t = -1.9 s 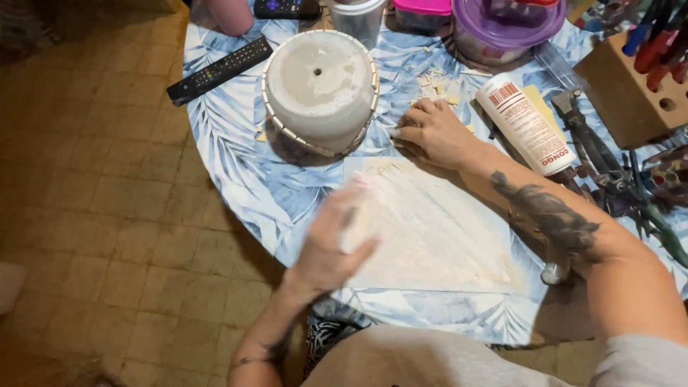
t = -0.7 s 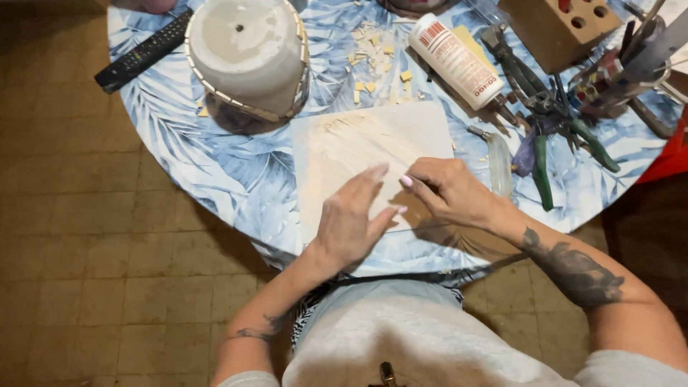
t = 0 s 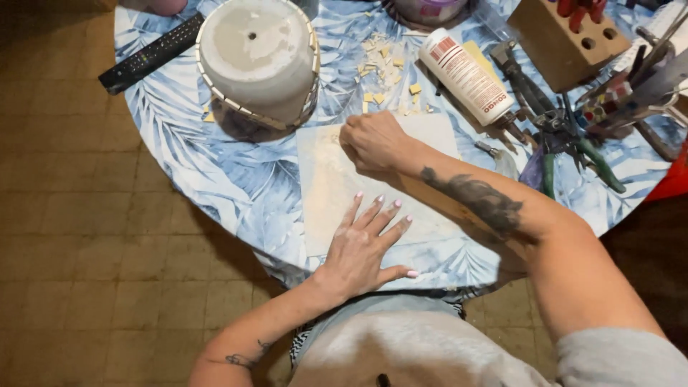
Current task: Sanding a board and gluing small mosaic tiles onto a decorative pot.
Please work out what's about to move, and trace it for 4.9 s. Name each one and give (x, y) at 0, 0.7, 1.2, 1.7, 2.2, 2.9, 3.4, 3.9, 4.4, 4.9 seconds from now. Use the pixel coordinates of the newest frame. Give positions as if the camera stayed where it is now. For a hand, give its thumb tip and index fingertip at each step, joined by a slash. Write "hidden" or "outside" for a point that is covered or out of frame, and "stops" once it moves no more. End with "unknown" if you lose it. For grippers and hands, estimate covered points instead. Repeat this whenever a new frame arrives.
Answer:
left hand: (416, 276)/(412, 220) (414, 288)/(410, 221) (414, 290)/(411, 224) (414, 291)/(410, 221) (411, 293)/(412, 224) (412, 292)/(410, 221) (412, 293)/(411, 221) (411, 291)/(407, 221) (425, 233)/(418, 185) (432, 224)/(437, 198)
right hand: (347, 145)/(356, 144) (357, 158)/(363, 155) (352, 151)/(360, 152) (420, 197)/(425, 196) (446, 218)/(451, 223) (436, 210)/(442, 214) (437, 216)/(443, 220) (379, 177)/(386, 177) (435, 200)/(440, 222) (426, 205)/(442, 238)

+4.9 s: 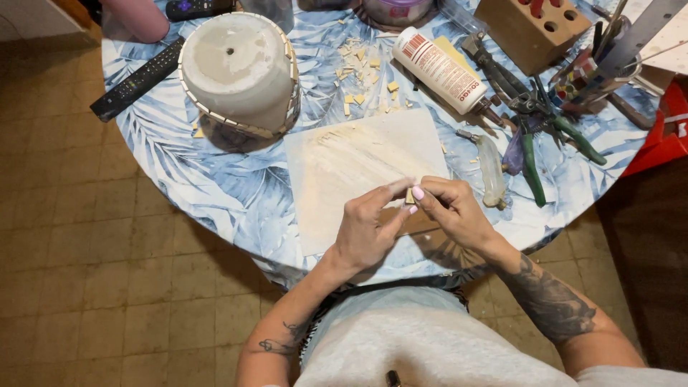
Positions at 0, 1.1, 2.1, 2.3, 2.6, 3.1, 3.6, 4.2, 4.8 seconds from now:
small yellow mosaic tile: (410, 197) (398, 189) (397, 189) (397, 189) (398, 189) (394, 183) (403, 188) (401, 190) hidden
left hand: (416, 208)/(417, 181) (389, 177)/(390, 197) (387, 177)/(394, 196) (386, 177)/(394, 197) (384, 179)/(394, 199) (383, 180)/(393, 202) (403, 196)/(400, 179) (398, 197)/(397, 184) (400, 208)/(392, 194)
right hand: (407, 189)/(426, 219) (396, 195)/(403, 205) (400, 189)/(405, 203) (395, 192)/(403, 200) (401, 191)/(405, 204) (400, 176)/(403, 185) (409, 178)/(420, 197) (408, 182)/(415, 208) (401, 192)/(409, 207)

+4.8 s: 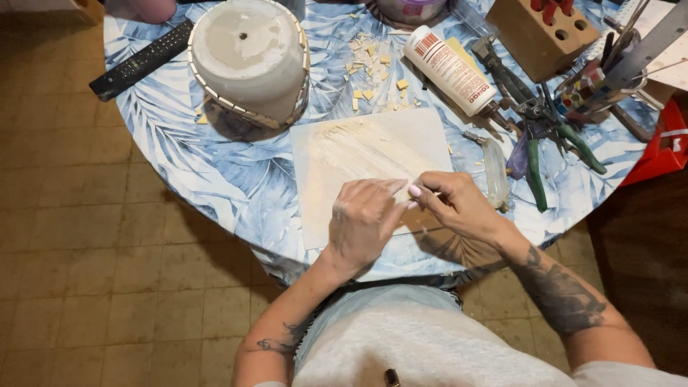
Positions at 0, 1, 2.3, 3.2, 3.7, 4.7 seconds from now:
left hand: (411, 204)/(403, 190) (413, 257)/(397, 201) (411, 262)/(398, 200) (410, 206)/(413, 168) (413, 207)/(417, 182) (410, 248)/(398, 207)
right hand: (411, 189)/(418, 204) (431, 203)/(441, 206) (419, 199)/(429, 201) (425, 183)/(431, 203) (418, 184)/(429, 206) (338, 135)/(346, 138)

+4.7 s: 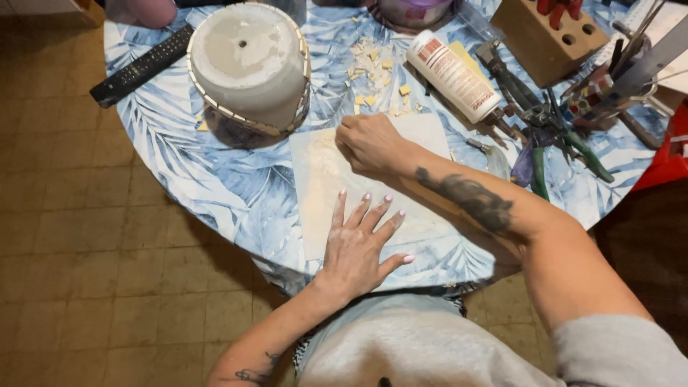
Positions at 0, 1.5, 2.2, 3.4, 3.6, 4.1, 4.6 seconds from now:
small yellow mosaic tile: hidden (426, 206) (424, 211) hidden hidden (418, 199) (414, 196)
left hand: (414, 259)/(402, 216) (417, 221)/(429, 190) (418, 224)/(414, 197) (413, 263)/(399, 213) (412, 261)/(398, 213) (408, 215)/(405, 177) (406, 207)/(410, 175)
right hand: (341, 142)/(349, 145) (429, 201)/(436, 217) (423, 200)/(434, 219) (356, 163)/(365, 161) (353, 160)/(360, 159) (423, 195)/(427, 209) (417, 184)/(425, 207)

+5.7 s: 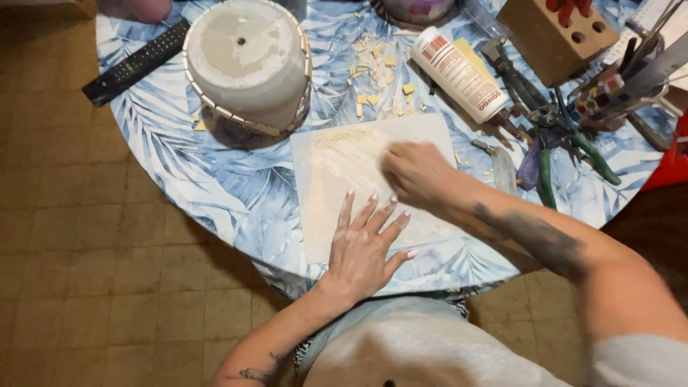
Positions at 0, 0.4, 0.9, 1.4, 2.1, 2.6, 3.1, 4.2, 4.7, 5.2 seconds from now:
small yellow mosaic tile: hidden hidden hidden hidden (432, 212) (424, 219) (425, 219) (421, 220) (419, 220) (424, 225)
left hand: (416, 253)/(408, 217) (419, 260)/(407, 216) (418, 263)/(406, 218) (423, 267)/(406, 219) (430, 240)/(422, 195) (431, 229)/(432, 203) (423, 232)/(427, 212) (421, 230)/(422, 211) (422, 229)/(420, 212) (416, 236)/(422, 217)
right hand: (387, 172)/(392, 173) (439, 209)/(445, 212) (356, 153)/(363, 155) (367, 167)/(372, 165) (437, 212)/(442, 228) (428, 213)/(434, 236) (419, 224)/(437, 250) (439, 218)/(423, 235) (419, 226)/(421, 248) (429, 216)/(441, 242)

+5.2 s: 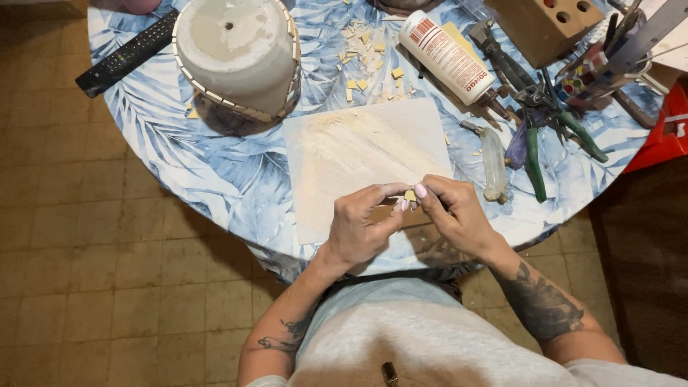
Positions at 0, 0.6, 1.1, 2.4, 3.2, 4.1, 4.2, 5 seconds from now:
small yellow mosaic tile: (411, 196) (409, 197) hidden (421, 193) (419, 193) (421, 200) (424, 195) (421, 185)
left hand: (404, 207)/(409, 188) (404, 218)/(399, 190) (404, 236)/(396, 199) (419, 211)/(422, 179) (418, 205)/(421, 183) (425, 213)/(421, 203) (420, 207)/(417, 199) (420, 206)/(418, 179)
right hand: (416, 187)/(428, 213) (409, 189)/(419, 203) (353, 149)/(358, 145) (429, 192)/(434, 212) (438, 203)/(431, 214) (435, 197)/(436, 199) (429, 193)/(434, 203) (429, 179)/(441, 207)

